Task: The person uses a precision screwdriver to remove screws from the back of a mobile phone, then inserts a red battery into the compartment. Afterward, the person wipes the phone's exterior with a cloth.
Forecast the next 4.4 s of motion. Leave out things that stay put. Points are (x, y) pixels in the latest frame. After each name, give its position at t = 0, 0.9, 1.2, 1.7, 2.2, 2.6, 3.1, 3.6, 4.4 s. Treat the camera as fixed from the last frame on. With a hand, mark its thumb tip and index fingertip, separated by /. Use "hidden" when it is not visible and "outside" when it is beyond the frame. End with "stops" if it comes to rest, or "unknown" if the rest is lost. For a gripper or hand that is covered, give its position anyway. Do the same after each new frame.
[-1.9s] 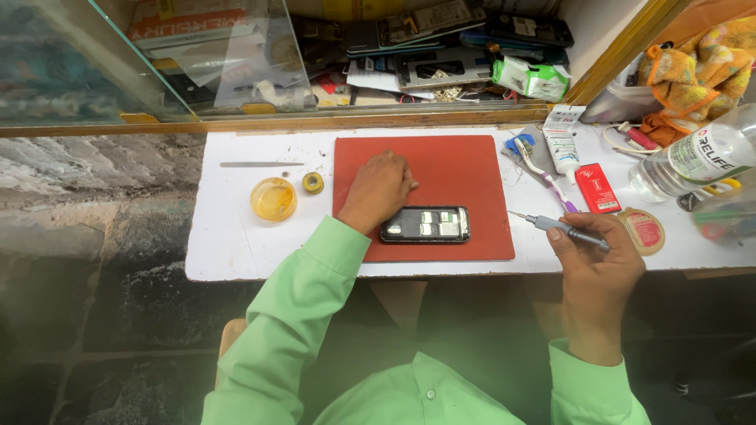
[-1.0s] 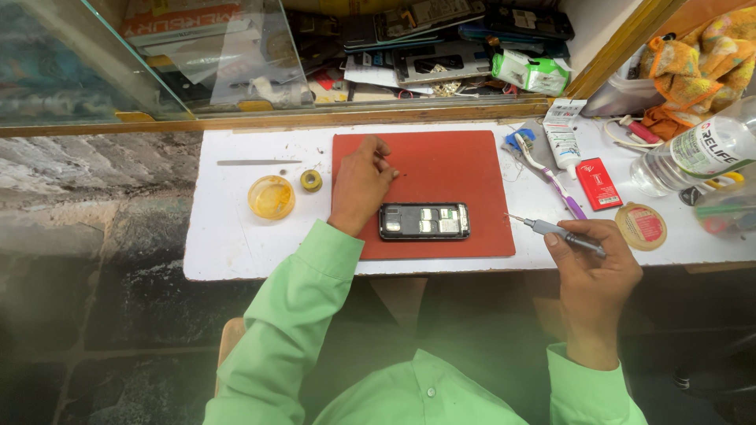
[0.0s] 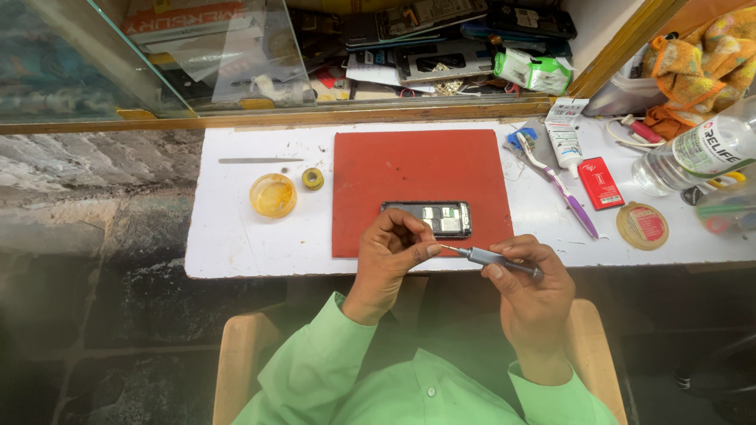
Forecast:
grey precision screwdriver: (493, 259) (516, 251) (499, 261) (482, 260) (473, 255) (456, 227) (454, 221) stops
left hand: (436, 247)/(418, 231) (408, 248)/(397, 206) (402, 246)/(396, 204) (406, 249)/(397, 208) (408, 251)/(398, 208) (407, 246)/(400, 203) (425, 205)/(411, 189) (425, 215)/(403, 187) (413, 201)/(394, 181)
right hand: (493, 270)/(506, 254) (511, 262)/(537, 239) (492, 268)/(504, 247) (475, 265)/(483, 245) (471, 263)/(475, 242) (444, 249)/(444, 212) (428, 226)/(451, 200) (420, 226)/(444, 192) (424, 222)/(443, 187)

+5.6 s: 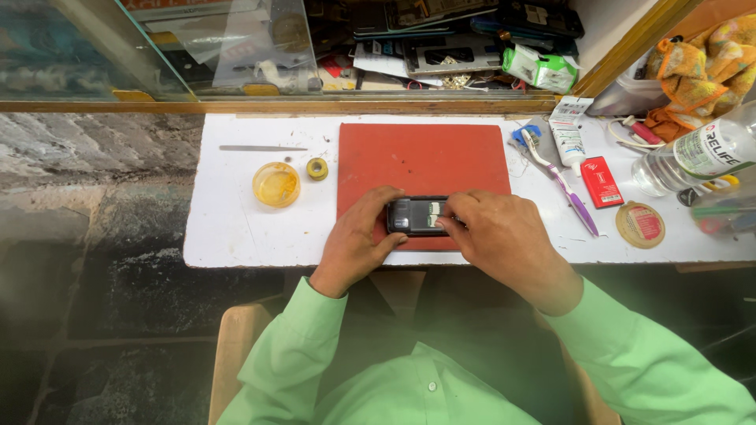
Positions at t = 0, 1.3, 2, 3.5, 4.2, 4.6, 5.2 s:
grey precision screwdriver: hidden (465, 206) hidden (481, 222) (476, 218) stops
right hand: (449, 223)/(458, 215) (447, 248)/(442, 216) (457, 240)/(445, 211) (478, 231)/(480, 210) (476, 226)/(477, 206) (473, 224)/(473, 202) (476, 222)/(475, 200)

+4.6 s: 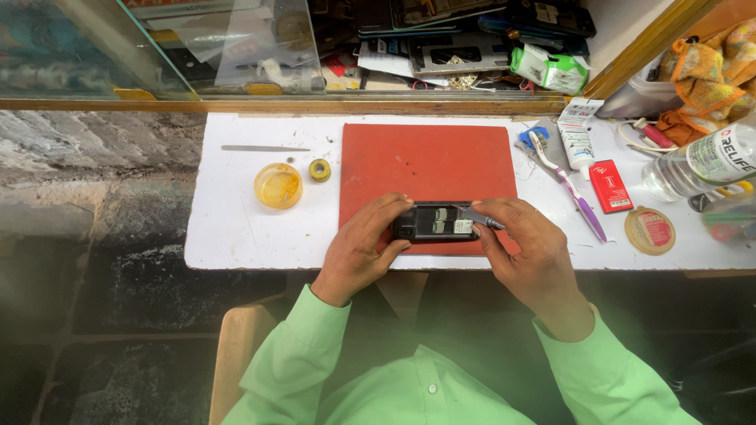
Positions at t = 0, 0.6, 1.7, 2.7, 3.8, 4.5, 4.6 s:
grey precision screwdriver: (482, 220) (485, 218) (517, 225) (506, 232) (510, 230) (492, 225) (491, 225)
left hand: (407, 245)/(408, 202) (407, 245)/(408, 201) (425, 234)/(416, 202) (440, 217)/(445, 216) (406, 244)/(396, 197) stops
right hand: (477, 227)/(478, 204) (480, 225)/(480, 203) (507, 234)/(529, 208) (507, 237)/(525, 218) (501, 236)/(521, 214) (485, 233)/(497, 208) (484, 232)/(496, 207)

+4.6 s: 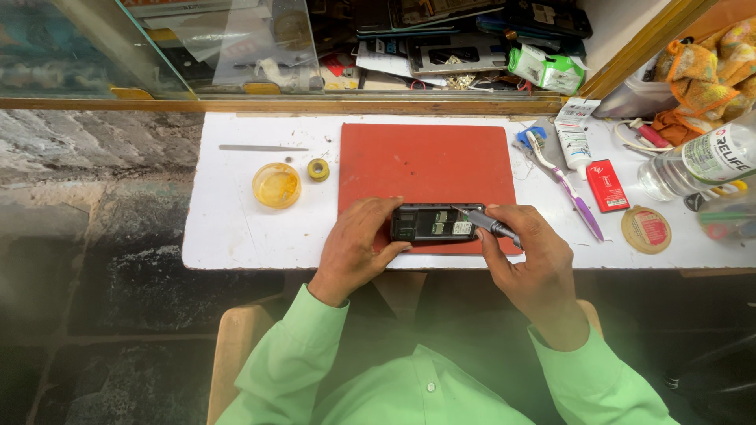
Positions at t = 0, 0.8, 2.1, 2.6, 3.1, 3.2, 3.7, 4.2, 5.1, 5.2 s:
grey precision screwdriver: (489, 224) (460, 184) (457, 176) (452, 175) (454, 171) (453, 172) (454, 175) (450, 180) (580, 248) (574, 248)
left hand: (406, 247)/(398, 199) (406, 245)/(392, 199) (405, 244)/(392, 197) (415, 246)/(397, 187) (422, 173)/(412, 144) (445, 202)/(414, 149) (435, 191)/(404, 150) (409, 185)/(403, 167) (398, 178)/(391, 178) (396, 187)/(388, 187)
right hand: (482, 232)/(494, 206) (452, 193)/(457, 172) (446, 184)/(450, 152) (430, 189)/(421, 147) (425, 176)/(436, 144) (425, 175)/(431, 142) (425, 175)/(433, 143) (450, 185)/(433, 160) (575, 252)/(597, 238) (569, 254)/(590, 240)

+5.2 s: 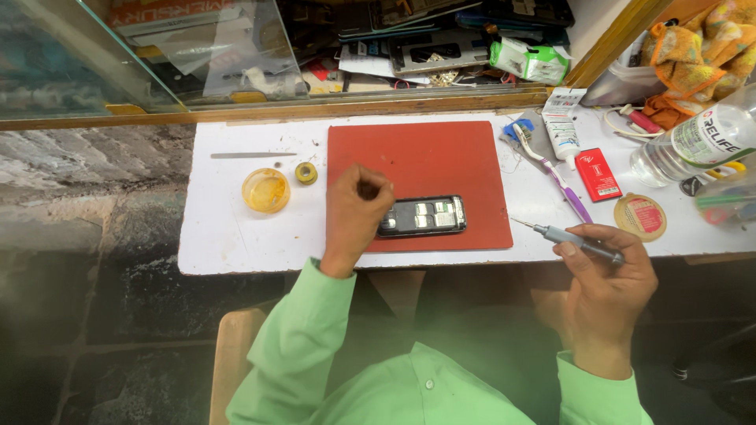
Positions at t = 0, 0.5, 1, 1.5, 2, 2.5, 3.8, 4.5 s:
grey precision screwdriver: (572, 240) (492, 240) (494, 239) (487, 242) (513, 242) (499, 269) (468, 246) (444, 207)
left hand: (390, 187)/(383, 187) (428, 223)/(415, 215) (429, 221)/(418, 216) (429, 222)/(417, 219) (413, 237)/(390, 197) (396, 242)/(387, 200) (402, 244)/(390, 202) (438, 220)/(423, 171)
right hand: (567, 246)/(588, 230) (489, 252)/(505, 234) (490, 250)/(508, 234) (483, 253)/(501, 242) (507, 250)/(531, 234) (493, 273)/(511, 257) (464, 253)/(467, 228) (419, 222)/(429, 174)

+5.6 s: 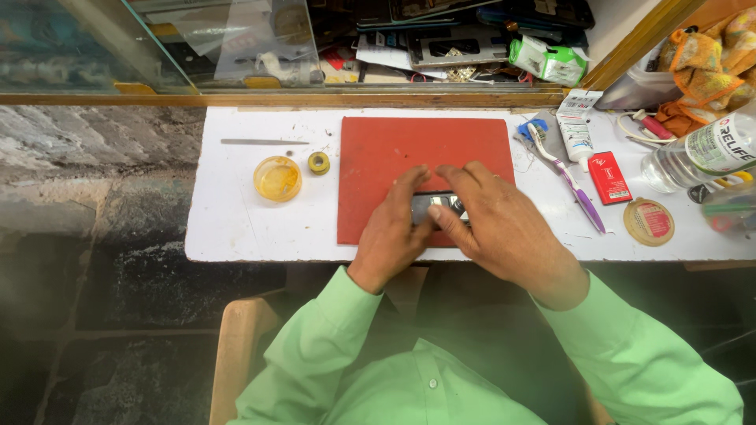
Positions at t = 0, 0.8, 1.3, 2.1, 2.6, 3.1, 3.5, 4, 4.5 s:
grey precision screwdriver: (456, 207) (457, 213) (475, 224) (475, 241) (469, 246) (519, 249) (534, 256) (537, 257) (476, 260)
tiny dark screw: (406, 155) (406, 155) (406, 155) (406, 155) (406, 155) (406, 155) (404, 169) (401, 186) (429, 233)
left hand: (431, 212)/(418, 169) (411, 238)/(410, 184) (410, 236)/(410, 183) (439, 232)/(436, 200) (437, 231)/(434, 199) (399, 187)/(392, 167) (405, 157)/(394, 158) (395, 186)/(380, 182) (417, 231)/(403, 227)
right hand: (436, 209)/(443, 169) (448, 230)/(438, 185) (469, 231)/(466, 212) (472, 249)/(470, 234) (476, 260)/(478, 254) (515, 255)/(529, 243) (531, 262)/(547, 251) (533, 263)/(555, 255) (475, 273)/(492, 261)

